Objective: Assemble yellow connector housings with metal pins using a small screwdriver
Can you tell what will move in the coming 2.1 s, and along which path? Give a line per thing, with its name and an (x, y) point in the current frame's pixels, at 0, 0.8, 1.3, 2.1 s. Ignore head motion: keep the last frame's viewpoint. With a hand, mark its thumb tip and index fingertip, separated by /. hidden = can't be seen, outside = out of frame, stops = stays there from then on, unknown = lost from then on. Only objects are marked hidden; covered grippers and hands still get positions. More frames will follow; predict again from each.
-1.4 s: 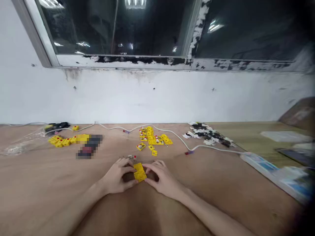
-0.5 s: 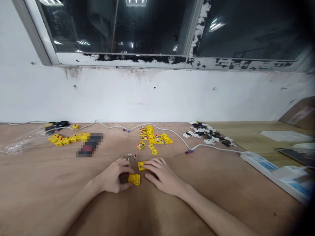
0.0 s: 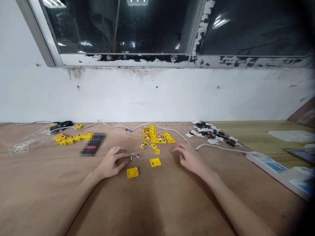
small screwdriver with purple and red handle: (182, 154) (171, 156) (181, 160) (178, 159)
small red and white switch piece: (137, 155) (137, 155) (137, 155) (128, 162)
left hand: (127, 161)/(132, 157) (123, 154)/(123, 155) (130, 158)/(134, 156) (130, 164)/(128, 163)
right hand: (183, 156)/(172, 152) (170, 156)/(166, 154) (178, 163)/(181, 164) (157, 169)/(152, 166)

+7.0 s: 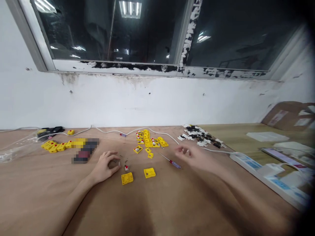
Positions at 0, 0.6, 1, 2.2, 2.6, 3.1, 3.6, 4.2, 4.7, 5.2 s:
small screwdriver with purple and red handle: (171, 161) (163, 145) (151, 155) stops
left hand: (119, 165)/(120, 161) (121, 168)/(121, 166) (131, 178)/(132, 175) (107, 160)/(111, 159) (117, 162)/(123, 159) (122, 165)/(125, 164) (123, 166)/(123, 167) (119, 168)/(118, 168) (123, 164)/(125, 163) (123, 161)/(124, 162)
right hand: (178, 152)/(178, 151) (165, 142)/(164, 143) (149, 157)/(149, 153) (151, 157)/(148, 151) (152, 156)/(149, 148) (152, 157)/(149, 148) (152, 157)/(149, 149) (153, 158)/(150, 148) (154, 157)/(151, 149) (153, 156)/(154, 150)

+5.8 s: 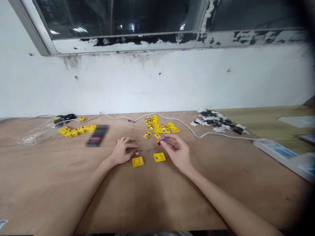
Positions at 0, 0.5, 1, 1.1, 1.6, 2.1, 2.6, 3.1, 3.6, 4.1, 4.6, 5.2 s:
small screwdriver with purple and red handle: (159, 143) (155, 144) (154, 145) (154, 145) (155, 144) (155, 145) (149, 144) (146, 144) stops
left hand: (135, 150)/(140, 148) (139, 152)/(144, 149) (140, 151)/(143, 148) (139, 149)/(142, 146) (141, 150)/(142, 150) (140, 152)/(143, 152) (140, 163)/(141, 158) (140, 166)/(141, 162) (141, 166)/(142, 162) (141, 166)/(143, 163) (141, 166)/(142, 161) (140, 161)/(143, 160)
right hand: (162, 143)/(164, 137) (157, 145)/(160, 142) (157, 145)/(159, 142) (157, 145)/(160, 142) (158, 145)/(162, 141) (158, 147)/(157, 138) (149, 145)/(149, 135) (146, 145)/(146, 134) (145, 146)/(144, 135) (145, 146)/(144, 136) (146, 146)/(144, 136) (147, 145)/(146, 136)

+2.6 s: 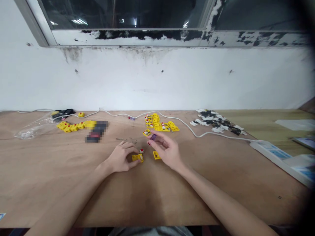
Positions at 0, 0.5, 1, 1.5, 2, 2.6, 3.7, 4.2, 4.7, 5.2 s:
left hand: (140, 160)/(140, 155) (140, 163)/(141, 159) (140, 163)/(141, 159) (140, 163)/(142, 160) (141, 162)/(141, 158) (140, 158)/(142, 157) (140, 159)/(141, 159) (138, 154)/(139, 155) (141, 171)/(142, 174) (139, 175)/(144, 171)

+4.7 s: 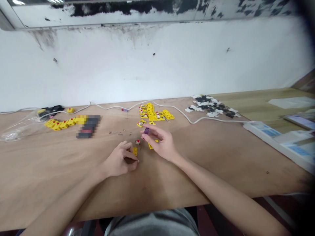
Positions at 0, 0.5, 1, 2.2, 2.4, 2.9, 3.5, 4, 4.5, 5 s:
small screwdriver with purple and red handle: (144, 134) (145, 136) (145, 136) (145, 135) (143, 136) (141, 137) (139, 139) (136, 142) (136, 140) (134, 139)
left hand: (137, 162)/(137, 165) (135, 166)/(140, 162) (134, 168)/(136, 167) (134, 154)/(135, 150) (134, 152)/(136, 149) (136, 153)/(136, 151) (136, 154)/(136, 150) (135, 155)/(137, 150) stops
right hand: (144, 137)/(143, 126) (144, 137)/(143, 127) (145, 136)/(143, 126) (145, 137)/(144, 126) (143, 137)/(143, 126) (141, 139)/(139, 128) (139, 141)/(136, 131) (139, 141)/(131, 140) (137, 141)/(129, 135) (133, 138)/(125, 133)

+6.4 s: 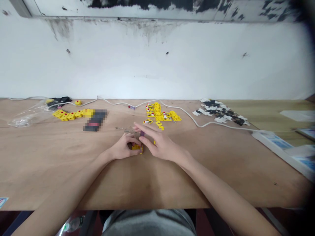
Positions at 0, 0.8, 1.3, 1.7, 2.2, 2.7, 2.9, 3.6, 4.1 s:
small screwdriver with purple and red handle: (142, 136) (141, 141) (140, 141) (140, 141) (141, 144) (143, 141) (143, 139) (152, 126) (147, 131)
left hand: (141, 152)/(143, 147) (142, 152)/(143, 148) (142, 153)/(143, 147) (141, 153)/(142, 148) (142, 153)/(143, 148) (139, 152)/(142, 149) (140, 152)/(143, 149) (139, 154)/(143, 147) (138, 155)/(136, 151)
right hand: (141, 138)/(132, 130) (145, 138)/(142, 138) (146, 142)/(144, 141) (149, 139)/(146, 141) (147, 143)/(147, 143) (151, 141)/(147, 143) (148, 139)/(152, 143) (154, 128)/(152, 126) (149, 132)/(147, 129)

